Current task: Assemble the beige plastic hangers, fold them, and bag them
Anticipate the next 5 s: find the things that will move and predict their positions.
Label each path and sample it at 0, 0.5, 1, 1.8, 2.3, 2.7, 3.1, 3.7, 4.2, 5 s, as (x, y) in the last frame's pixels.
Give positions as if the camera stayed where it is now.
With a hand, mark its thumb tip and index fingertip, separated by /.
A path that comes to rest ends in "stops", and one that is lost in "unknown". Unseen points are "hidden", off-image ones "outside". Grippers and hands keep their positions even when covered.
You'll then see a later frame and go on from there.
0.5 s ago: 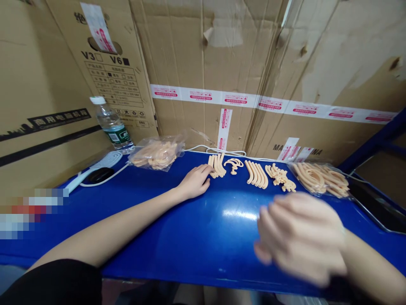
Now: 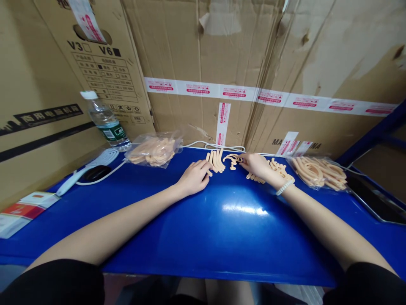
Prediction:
beige plastic hanger arm: (208, 159) (207, 160) (227, 179) (215, 177) (211, 186) (212, 188) (211, 186) (211, 179) (214, 174) (210, 174)
beige plastic hanger hook: (233, 157) (241, 152) (248, 170) (246, 176) (241, 176) (239, 177) (240, 178) (243, 178) (240, 176) (236, 172)
left hand: (206, 174)/(212, 171) (210, 174)/(213, 175) (228, 182)/(233, 184) (232, 192)/(224, 190) (230, 192)/(220, 196) (231, 194)/(220, 199) (232, 196)/(220, 198) (233, 193)/(223, 187) (234, 191)/(224, 186) (232, 188)/(221, 184)
right hand: (241, 163)/(237, 160) (243, 153)/(239, 153) (249, 172)/(247, 170) (236, 190)/(237, 187) (235, 187)/(234, 188) (233, 187)/(235, 190) (232, 189)/(236, 192) (233, 189)/(236, 191) (244, 175)/(238, 179) (252, 167)/(250, 167)

